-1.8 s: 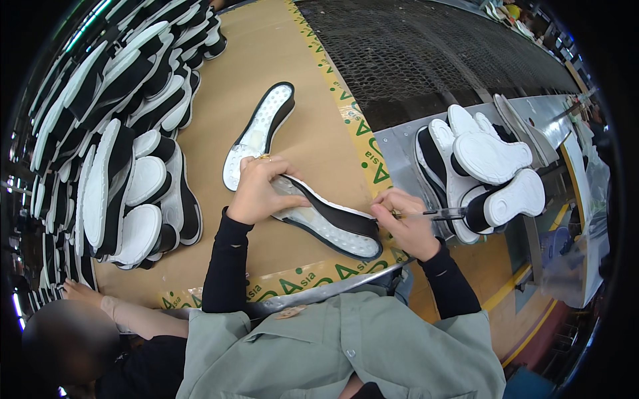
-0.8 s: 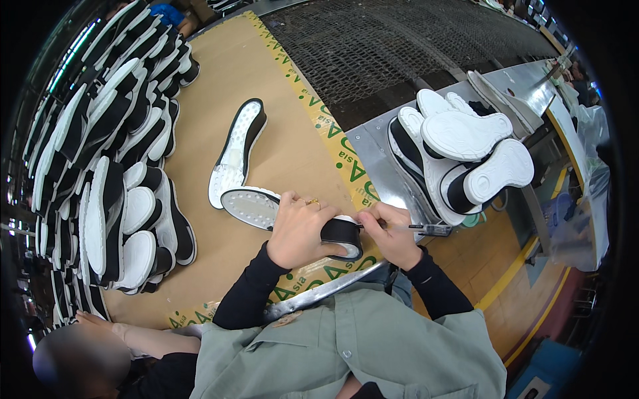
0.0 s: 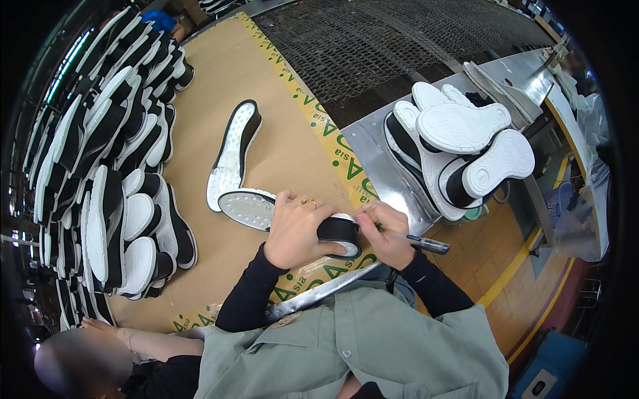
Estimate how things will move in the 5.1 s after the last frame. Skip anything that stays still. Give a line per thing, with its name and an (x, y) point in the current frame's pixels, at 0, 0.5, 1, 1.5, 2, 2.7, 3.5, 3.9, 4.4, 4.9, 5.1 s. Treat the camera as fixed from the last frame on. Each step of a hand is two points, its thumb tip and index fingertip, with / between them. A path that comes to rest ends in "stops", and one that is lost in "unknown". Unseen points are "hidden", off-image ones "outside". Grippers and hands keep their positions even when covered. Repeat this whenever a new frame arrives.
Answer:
black and white wedge shoe sole: (288, 219) (288, 218) (320, 221) (333, 220) (307, 219) (277, 205) (248, 203) (250, 204) (244, 197) (249, 192) (252, 192)
clear pen with black grip: (407, 238) (408, 239) (451, 242) (473, 245) (462, 214) (412, 164) (385, 183) (372, 208) (342, 221) (362, 235) (369, 233)
left hand: (342, 251)/(333, 215) (350, 253)/(345, 217) (355, 250)/(340, 186) (360, 245)/(332, 172) (342, 234)/(304, 172) (324, 215)/(285, 164) (274, 191)/(256, 155) (273, 187)/(257, 153) (237, 163)/(242, 144) (228, 159)/(242, 140) (228, 160)/(243, 141)
right hand: (359, 216)/(363, 223) (364, 217)/(366, 224) (375, 195)/(376, 201) (359, 185)/(372, 195) (318, 182)/(337, 183) (266, 168)/(282, 163) (256, 144)/(280, 154) (277, 148)/(296, 163) (279, 169)/(292, 179) (298, 191)/(312, 201) (307, 196)/(321, 207)

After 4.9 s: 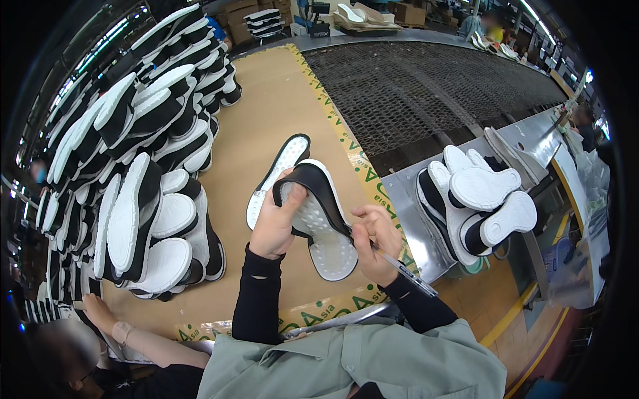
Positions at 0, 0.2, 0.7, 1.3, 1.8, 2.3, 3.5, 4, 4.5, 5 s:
black and white wedge shoe sole: (319, 217) (321, 218) (326, 224) (318, 219) (311, 216) (341, 222) (343, 161) stops
black and white wedge shoe sole: (276, 177) (276, 177) (276, 177) (276, 177) (276, 177) (276, 177) (296, 188) (321, 250) stops
clear pen with black grip: (401, 268) (406, 268) (422, 234) (405, 280) (425, 253) (423, 264) (429, 261) (423, 256) (375, 240) (366, 236)
left hand: (299, 184)/(306, 170) (299, 185)/(306, 171) (317, 200)/(321, 179) (292, 181)/(303, 170) (281, 175)/(292, 168) (342, 232)/(320, 192) (289, 190)/(277, 186) (309, 242)/(315, 225) (325, 249)/(319, 227) (326, 245)/(319, 225)
right hand: (351, 225)/(362, 236) (358, 231)/(368, 242) (354, 203)/(368, 216) (361, 245)/(373, 255) (390, 232)/(389, 242) (396, 241)/(391, 245) (400, 237)/(394, 241) (391, 240)/(386, 229) (334, 236)/(330, 227) (327, 234)/(322, 225)

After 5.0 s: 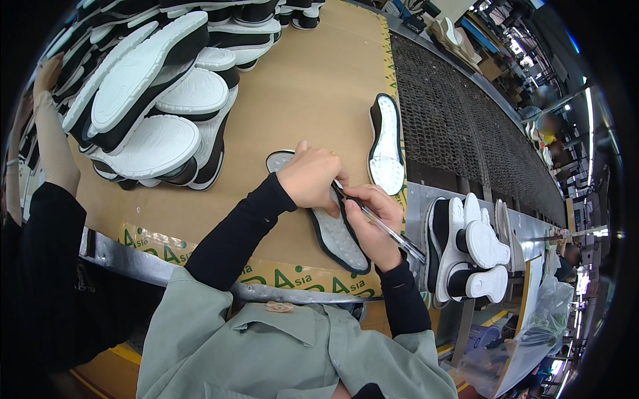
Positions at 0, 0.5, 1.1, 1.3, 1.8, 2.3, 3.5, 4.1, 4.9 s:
black and white wedge shoe sole: (327, 214) (331, 215) (350, 217) (344, 216) (379, 227) (476, 277) hidden (552, 279) (513, 236)
clear pen with black grip: (384, 227) (396, 251) (403, 285) (396, 290) (408, 288) (429, 308) (480, 315) (447, 288) (420, 277)
left hand: (334, 213)/(338, 189) (331, 217)/(335, 194) (326, 216)/(334, 193) (330, 247)/(348, 223) (366, 267)/(403, 219) (392, 270)/(428, 192) (424, 288)/(435, 153) (403, 241)/(390, 122) (382, 195)/(369, 109)
right hand: (348, 204)/(349, 193) (362, 230)/(361, 222) (378, 263)/(379, 255) (373, 264)/(375, 256) (385, 260)/(388, 253) (404, 259)/(410, 251) (456, 270)/(464, 261) (425, 242)/(434, 232) (402, 222)/(416, 214)

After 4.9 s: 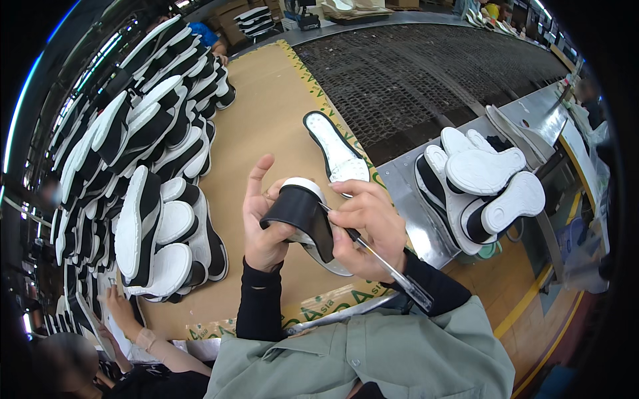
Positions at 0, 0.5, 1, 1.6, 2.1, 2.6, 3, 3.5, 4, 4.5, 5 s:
clear pen with black grip: (384, 263) (373, 265) (381, 256) (386, 276) (401, 266) (402, 268) (405, 271) (402, 250) (397, 248) (391, 257) (409, 244)
left hand: (289, 226)/(269, 157) (298, 222)/(265, 165) (299, 223)/(266, 165) (271, 212)/(258, 164) (268, 205)/(260, 158) (269, 199)/(261, 158) (262, 194)/(258, 158) (281, 216)/(273, 161) (287, 222)/(275, 164) (291, 221)/(278, 166) (267, 202)/(266, 161)
right hand: (338, 226)/(336, 217) (336, 228)/(333, 216) (338, 221)/(337, 209) (338, 249)/(339, 240) (358, 253)/(359, 248) (362, 256)/(360, 248) (365, 260)/(363, 253) (352, 230)/(354, 219) (345, 225)/(346, 213) (343, 225)/(345, 216) (362, 210)/(363, 200)

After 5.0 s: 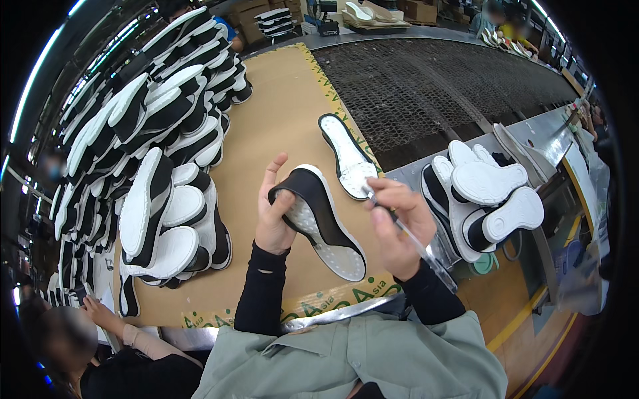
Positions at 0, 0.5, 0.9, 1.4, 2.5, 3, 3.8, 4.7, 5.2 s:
black and white wedge shoe sole: (348, 157) (348, 154) (349, 153) (401, 173) (335, 228) (330, 226) (60, 238) (119, 221) (123, 209)
black and white wedge shoe sole: (318, 219) (316, 224) (317, 220) (317, 214) (325, 250) (319, 248) (96, 235) (137, 254) hidden
clear pen with black grip: (414, 242) (374, 200) (378, 210) (459, 170) (361, 166) (375, 171) (376, 177) (364, 178) (360, 188)
left hand: (281, 192)/(282, 155) (288, 191)/(287, 186) (297, 199)/(292, 192) (295, 190)/(290, 189) (333, 209)/(322, 185) (332, 223)/(314, 195) (75, 260)/(74, 242) (117, 232)/(123, 231) (152, 229)/(132, 198)
right hand: (372, 207)/(374, 197) (352, 188)/(364, 167) (359, 197)/(365, 183) (417, 128)/(424, 129) (316, 159)/(319, 151) (335, 169)/(331, 160) (346, 158)/(344, 159) (335, 168)/(336, 166) (330, 176)/(331, 172)

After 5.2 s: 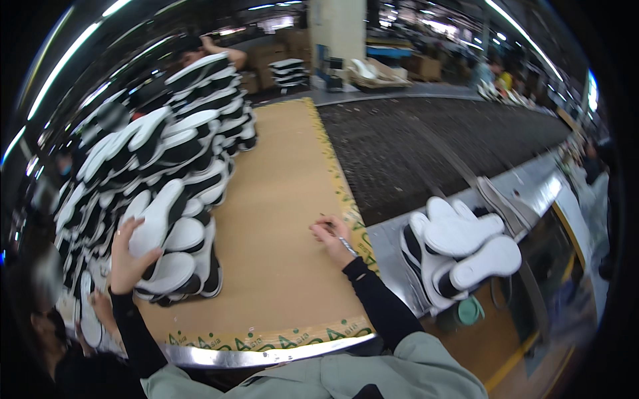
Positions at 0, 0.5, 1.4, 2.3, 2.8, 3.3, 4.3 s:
clear pen with black grip: (341, 240) (472, 324) (524, 293) (380, 274) (346, 307) (364, 280) (383, 299)
black and white wedge shoe sole: (484, 263) (484, 263) (490, 259) (323, 262) (310, 283) (315, 289) (306, 285)
left hand: (152, 250)/(138, 220) (239, 335)/(249, 300) outside (333, 289)/(316, 247) (298, 269)/(291, 232) (309, 278)/(305, 253) (324, 314)/(331, 279)
right hand: (314, 228)/(316, 224) (477, 272)/(493, 264) (524, 258)/(537, 252) (345, 265)/(350, 239) (319, 311)/(325, 278) (336, 270)/(331, 257) (346, 291)/(344, 285)

